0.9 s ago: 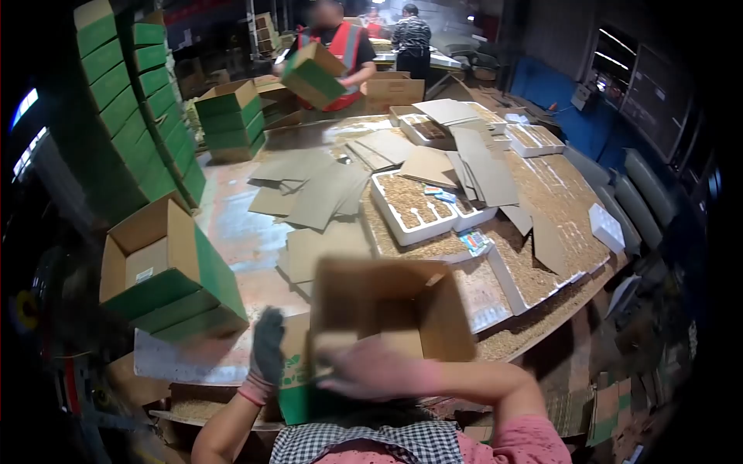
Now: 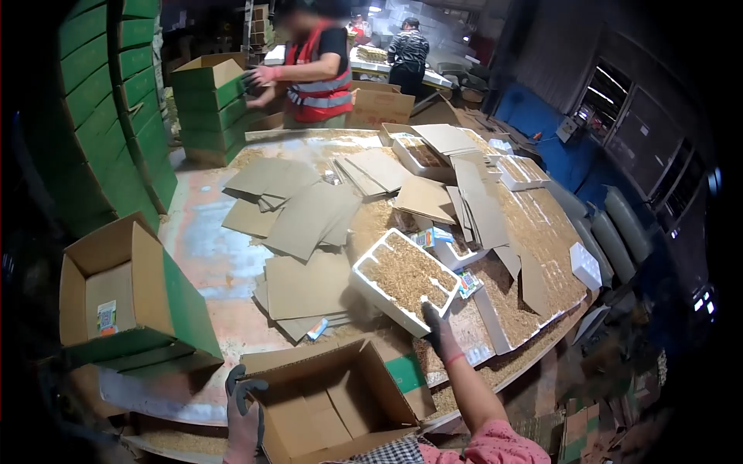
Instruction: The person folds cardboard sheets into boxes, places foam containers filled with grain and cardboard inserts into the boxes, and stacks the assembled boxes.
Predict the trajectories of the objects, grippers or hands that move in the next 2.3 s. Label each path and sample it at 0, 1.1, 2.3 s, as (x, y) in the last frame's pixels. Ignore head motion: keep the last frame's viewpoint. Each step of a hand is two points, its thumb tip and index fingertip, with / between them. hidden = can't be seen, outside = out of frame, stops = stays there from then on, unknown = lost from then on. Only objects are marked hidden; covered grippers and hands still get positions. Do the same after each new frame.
open green cardboard box: (331, 400) (350, 405) (343, 384)
white foam container of grain: (403, 278) (318, 400) (341, 387)
cardboard insert sheet: (309, 284) (309, 284) (333, 264)
left hand: (256, 407)/(264, 387) (259, 394)/(262, 366) (294, 280)/(283, 266)
right hand: (428, 309)/(427, 301) (352, 386)/(351, 377) (399, 374)/(384, 362)

